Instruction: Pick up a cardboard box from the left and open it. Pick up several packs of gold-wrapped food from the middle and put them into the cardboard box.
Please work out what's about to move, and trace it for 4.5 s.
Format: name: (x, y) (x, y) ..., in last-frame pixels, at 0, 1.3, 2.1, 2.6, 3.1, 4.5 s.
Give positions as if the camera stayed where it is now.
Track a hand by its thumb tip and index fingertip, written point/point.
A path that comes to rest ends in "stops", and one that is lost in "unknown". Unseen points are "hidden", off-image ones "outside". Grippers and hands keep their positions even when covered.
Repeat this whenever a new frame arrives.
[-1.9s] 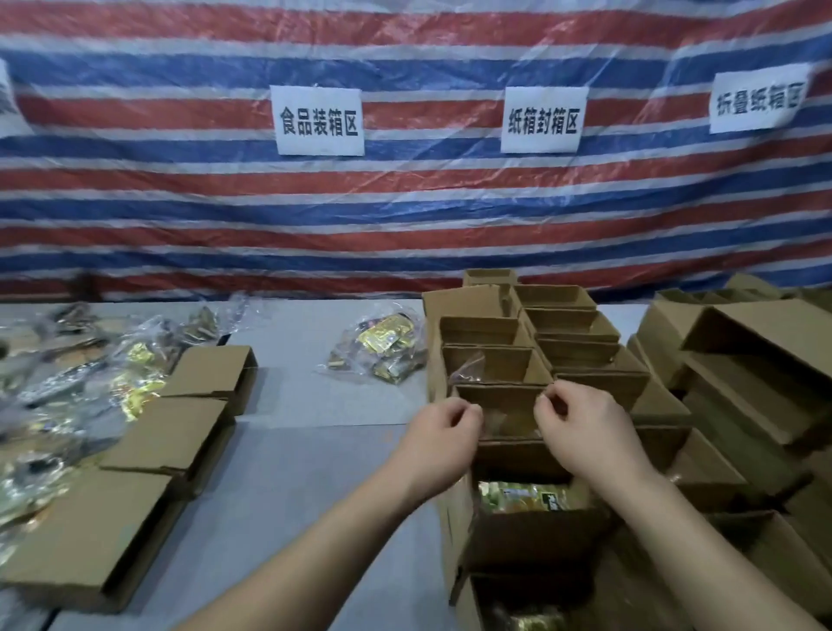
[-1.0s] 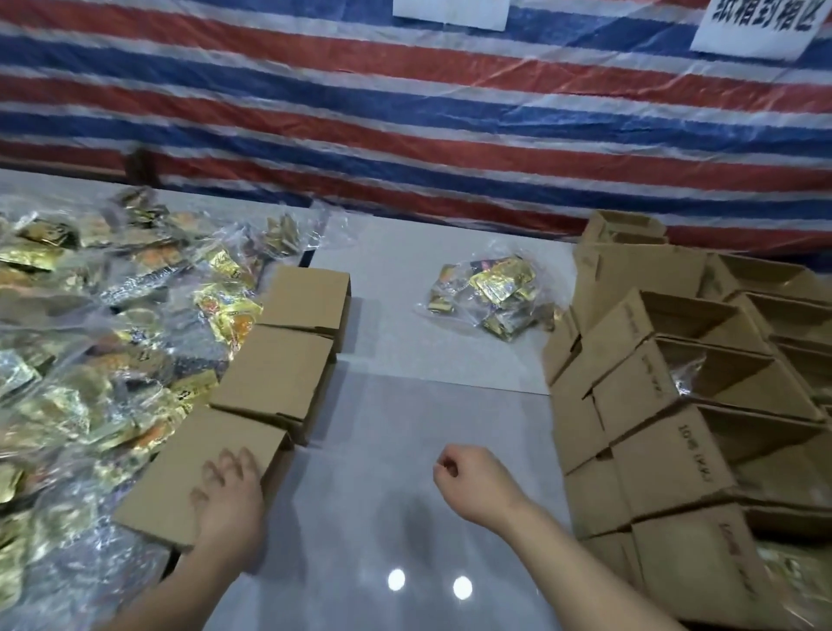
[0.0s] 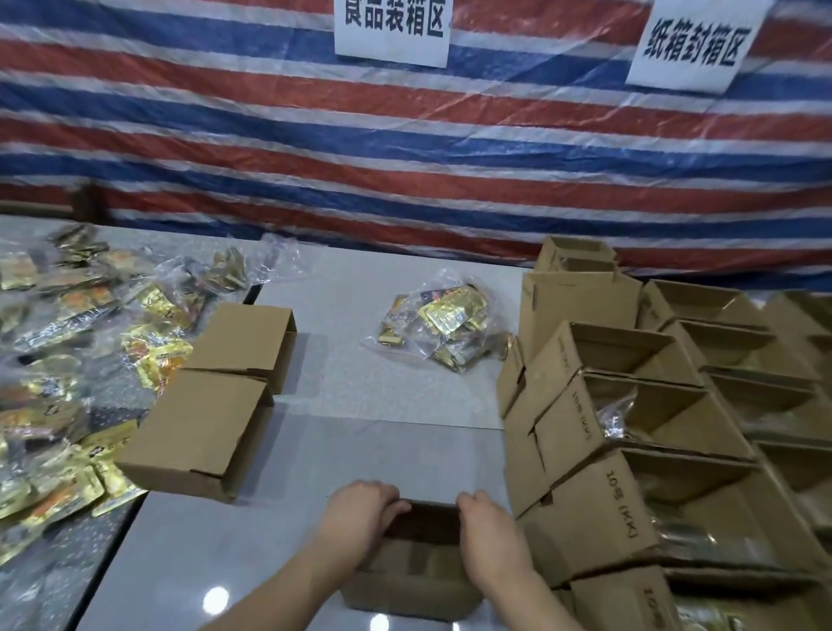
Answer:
brown cardboard box: (413, 562) hidden (433, 560) (433, 560) (433, 560) (404, 561)
clear bag of gold food packs: (450, 312) (457, 310) (490, 394) (493, 441) (488, 482) (406, 560)
left hand: (410, 497)/(394, 503) (438, 296)/(444, 293) (456, 342)/(472, 356) (482, 403)/(502, 399) (377, 469)/(372, 448) (368, 522)/(377, 509)
right hand: (466, 513)/(456, 514) (480, 354)/(464, 374) unknown

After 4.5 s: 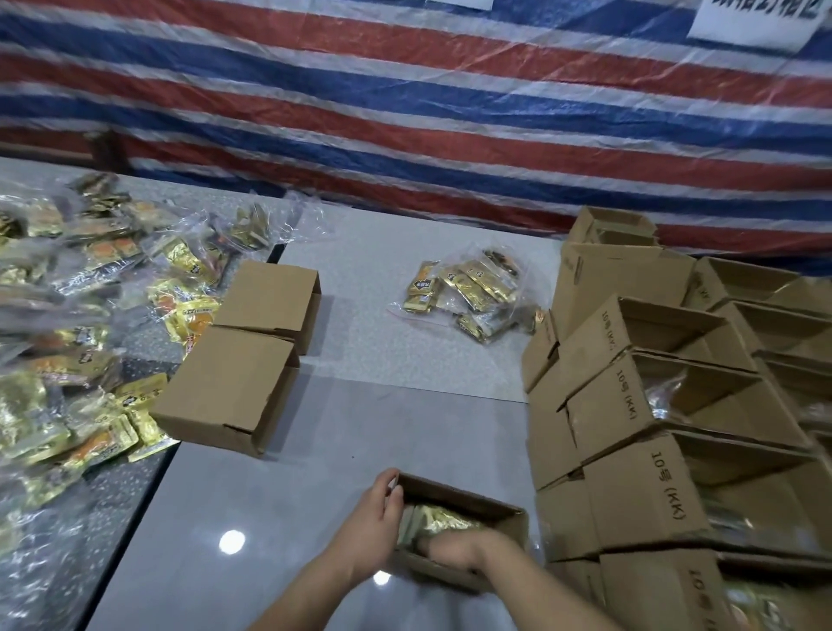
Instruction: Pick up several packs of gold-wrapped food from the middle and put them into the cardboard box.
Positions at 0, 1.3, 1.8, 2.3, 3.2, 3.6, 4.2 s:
brown cardboard box: (455, 531) outside (434, 552) hidden hidden hidden outside
clear bag of gold food packs: (435, 524) (433, 610) stops
clear bag of gold food packs: (473, 286) (473, 286) (473, 286) (481, 286) (479, 310) (490, 365) (514, 476)
left hand: (398, 486)/(406, 474) (379, 520)/(383, 540) unknown
right hand: (416, 546)/(410, 562) (519, 573)/(520, 542) (486, 526)/(486, 529) (527, 463)/(518, 454) unknown

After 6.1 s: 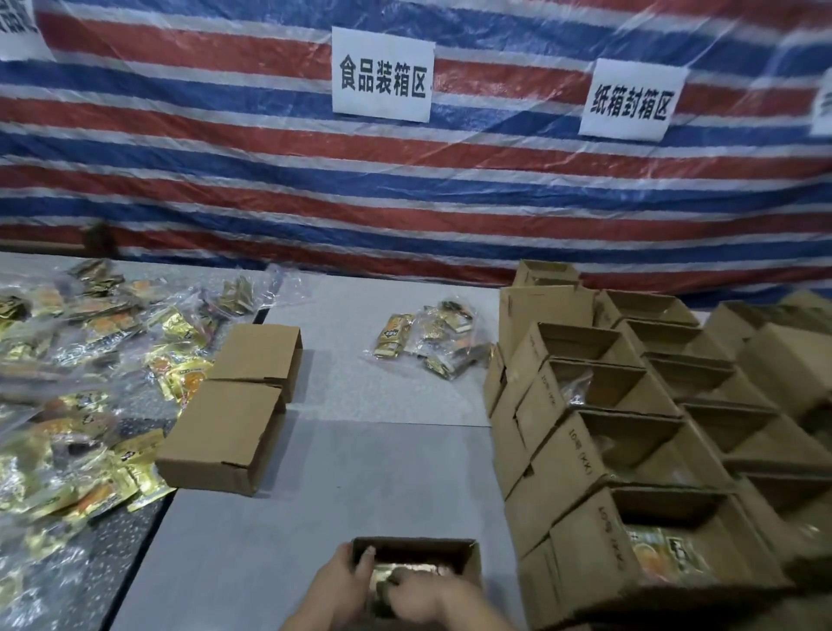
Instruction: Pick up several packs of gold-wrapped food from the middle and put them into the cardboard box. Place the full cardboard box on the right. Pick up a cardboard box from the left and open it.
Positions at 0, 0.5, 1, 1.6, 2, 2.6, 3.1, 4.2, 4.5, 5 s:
brown cardboard box: (416, 575) (423, 603) outside outside outside outside outside hidden hidden hidden
clear bag of gold food packs: (410, 579) outside outside outside outside outside hidden hidden hidden hidden
right hand: (387, 578)/(389, 580) (490, 587)/(487, 549) outside outside (812, 620)/(800, 577) (796, 563)/(785, 561) (582, 443)/(584, 462) (431, 369)/(427, 370) (437, 372)/(433, 373) (444, 385)/(439, 391)

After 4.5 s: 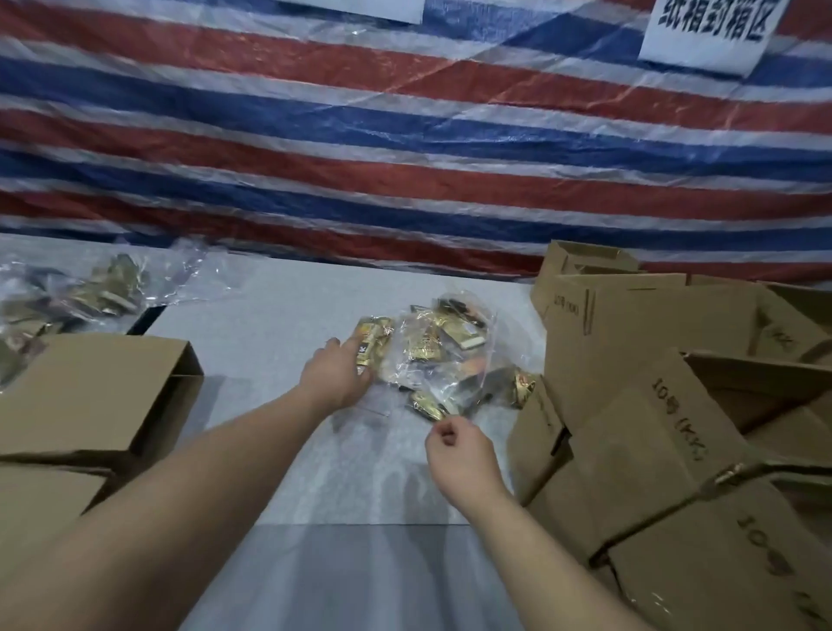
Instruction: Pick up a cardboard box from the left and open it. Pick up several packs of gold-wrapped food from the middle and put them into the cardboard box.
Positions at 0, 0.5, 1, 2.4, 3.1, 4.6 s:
brown cardboard box: (39, 510) (39, 510) (39, 510) (5, 562) outside outside
clear bag of gold food packs: (370, 346) (362, 357) (337, 418) outside outside outside
left hand: (370, 369)/(357, 334) (354, 392)/(343, 364) (320, 474)/(297, 392) outside outside outside
right hand: (434, 433)/(426, 434) (444, 451)/(435, 463) (312, 432)/(380, 423) outside outside outside

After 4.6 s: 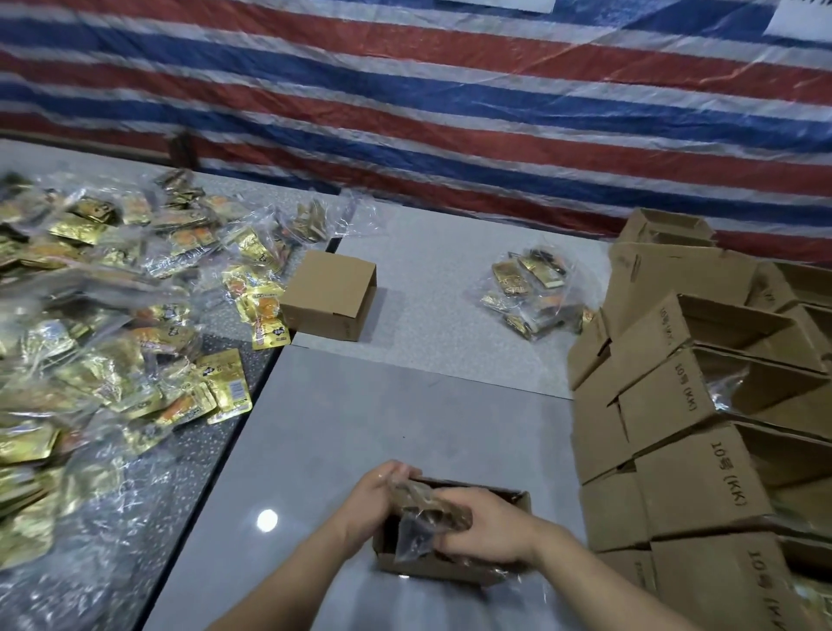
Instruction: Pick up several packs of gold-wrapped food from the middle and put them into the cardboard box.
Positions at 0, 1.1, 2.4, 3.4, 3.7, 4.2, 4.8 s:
brown cardboard box: (451, 533) (461, 543) (469, 518) stops
clear bag of gold food packs: (429, 518) (415, 545) hidden hidden hidden hidden (457, 534)
clear bag of gold food packs: (510, 278) (510, 278) (510, 278) (513, 283) (494, 277) (535, 292) (579, 399)
left hand: (408, 470)/(420, 481) (416, 479)/(431, 486) (443, 426)/(455, 426) (527, 291)/(501, 272) (506, 293)/(491, 272) (532, 302)/(545, 276) (457, 404)/(456, 397)
right hand: (431, 540)/(421, 527) (441, 549)/(431, 511) (470, 500)/(469, 528) (517, 350)/(518, 354) (519, 347)/(518, 352) (561, 268)/(516, 278) (596, 366)/(560, 368)

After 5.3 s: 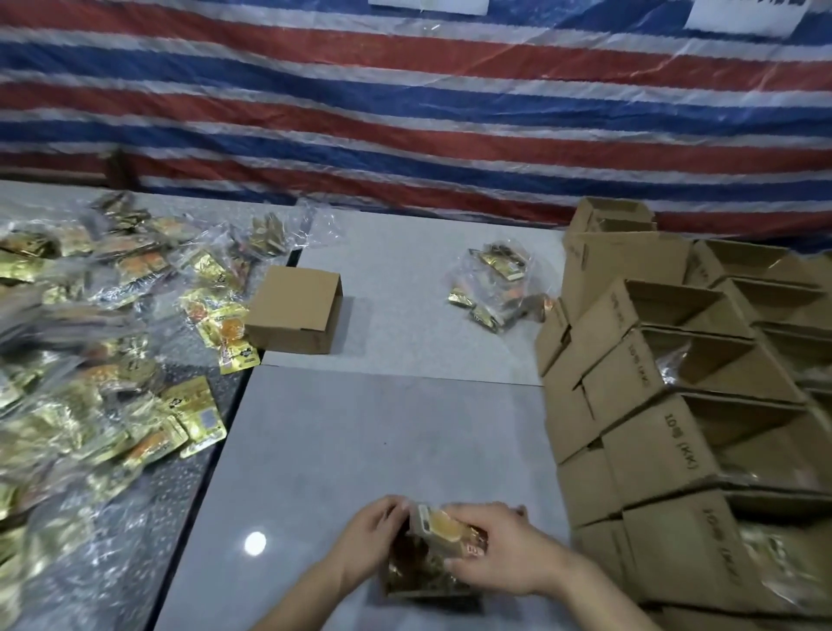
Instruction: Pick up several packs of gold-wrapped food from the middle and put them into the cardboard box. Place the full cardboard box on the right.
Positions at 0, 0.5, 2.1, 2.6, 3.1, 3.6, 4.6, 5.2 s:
brown cardboard box: (442, 562) (457, 552) (450, 579) outside outside outside outside hidden
clear bag of gold food packs: (446, 536) (424, 552) (424, 559) (424, 559) (424, 559) (424, 559) (424, 559) hidden
left hand: (409, 503)/(419, 513) (408, 499)/(418, 514) (384, 538)/(401, 537) (395, 578)/(386, 565) outside outside outside (438, 371)/(446, 379)
right hand: (445, 559)/(426, 529) (424, 586)/(425, 535) (513, 560)/(523, 538) outside outside outside outside (515, 369)/(514, 364)

